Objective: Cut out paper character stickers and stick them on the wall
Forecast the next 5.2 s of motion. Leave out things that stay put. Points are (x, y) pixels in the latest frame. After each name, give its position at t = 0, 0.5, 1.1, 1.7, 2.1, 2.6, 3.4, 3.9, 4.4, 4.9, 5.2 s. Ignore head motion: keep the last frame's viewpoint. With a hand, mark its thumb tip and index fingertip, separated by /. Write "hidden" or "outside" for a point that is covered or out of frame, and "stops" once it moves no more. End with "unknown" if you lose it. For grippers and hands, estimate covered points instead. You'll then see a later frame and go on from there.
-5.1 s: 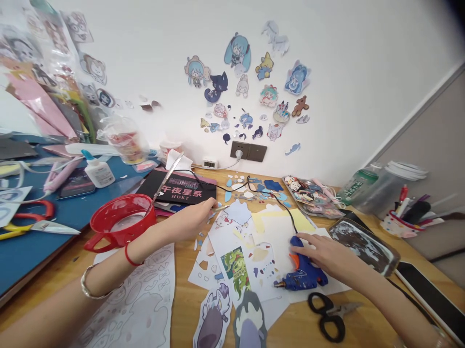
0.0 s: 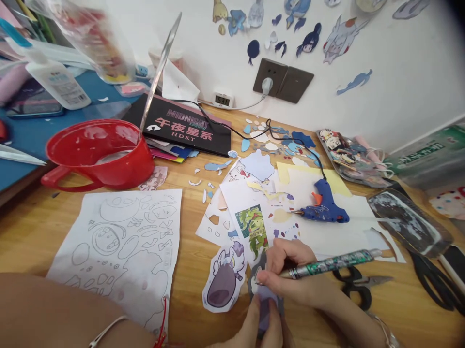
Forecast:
green patterned pen: (331, 264) (328, 264) (328, 273) (330, 274) (333, 279) (336, 281) (338, 287) (336, 287) (335, 289) stops
right hand: (261, 275)/(280, 278) (260, 265)/(290, 282) (259, 264)/(285, 283) (258, 264)/(283, 284) (258, 264)/(282, 284) (259, 264)/(283, 285) (257, 270)/(283, 293) (258, 273)/(280, 294) (258, 270)/(282, 287) (258, 268)/(283, 285) (256, 264)/(280, 283)

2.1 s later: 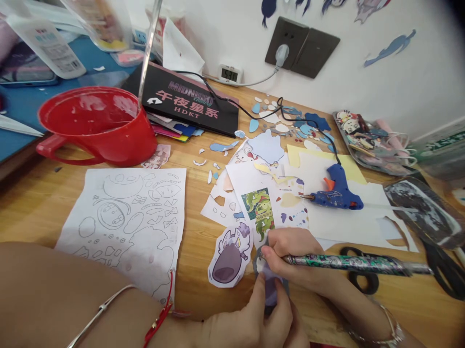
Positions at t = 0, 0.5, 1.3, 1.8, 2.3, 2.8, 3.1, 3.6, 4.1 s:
green patterned pen: (347, 263) (351, 265) (352, 271) (351, 271) (349, 272) (348, 274) (347, 273) (347, 246) (348, 268)
left hand: (297, 331)/(291, 309) (281, 340)/(293, 309) (280, 341)/(293, 306) (277, 337)/(292, 303) (277, 341)/(296, 308) (283, 333)/(294, 309) (284, 340)/(295, 315) (289, 329)/(294, 313) (282, 347)/(296, 313)
right hand: (265, 245)/(289, 265) (266, 245)/(291, 266) (263, 251)/(290, 273) (264, 254)/(288, 275) (264, 251)/(289, 268) (264, 249)/(291, 266) (263, 245)/(288, 264) (276, 245)/(298, 261) (269, 245)/(296, 265)

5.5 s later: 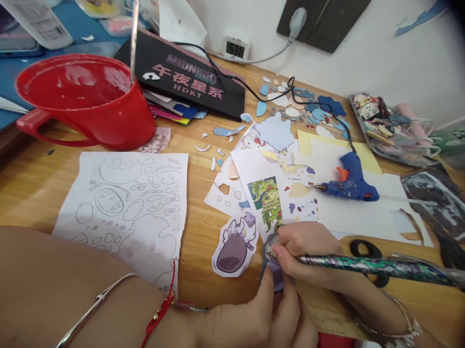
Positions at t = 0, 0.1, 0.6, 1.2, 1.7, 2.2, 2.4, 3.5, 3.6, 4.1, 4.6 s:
green patterned pen: (369, 266) (369, 266) (367, 262) (365, 257) (368, 203) (383, 202) (391, 217) (372, 249) (372, 248) (373, 244) (371, 243)
left hand: (294, 327)/(301, 305) (293, 328)/(301, 303) (294, 330)/(301, 303) (295, 329)/(299, 304) (291, 323)/(298, 307) (293, 337)/(301, 313) (299, 335)/(303, 312) (296, 315)/(316, 319) (296, 317)/(316, 319) (299, 324)/(317, 320) (297, 323)/(317, 320)
right hand: (274, 242)/(302, 262) (274, 242)/(302, 263) (275, 241)/(307, 263) (277, 244)/(304, 262) (309, 217)/(322, 243) (315, 217)/(315, 243) (299, 232)/(311, 246) (280, 233)/(302, 252) stops

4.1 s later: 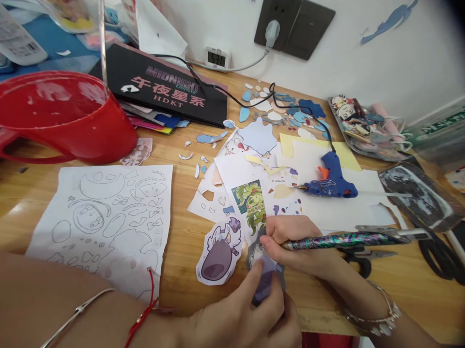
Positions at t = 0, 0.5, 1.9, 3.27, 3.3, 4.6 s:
left hand: (284, 326)/(303, 320) (282, 325)/(302, 320) (283, 332)/(301, 320) (282, 337)/(304, 326) stops

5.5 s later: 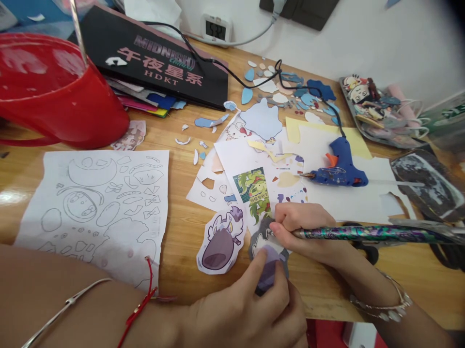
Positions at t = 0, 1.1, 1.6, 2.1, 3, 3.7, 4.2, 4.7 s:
green patterned pen: (363, 233) (366, 226) (366, 231) (364, 227) (363, 221) (361, 200) (374, 220) (373, 224)
right hand: (273, 221)/(296, 239) (276, 219)/(302, 235) (275, 218)/(298, 235) (276, 221)/(301, 236) (277, 222)/(304, 234) (283, 222)/(302, 233) (281, 224)/(310, 239) (280, 225)/(308, 239)

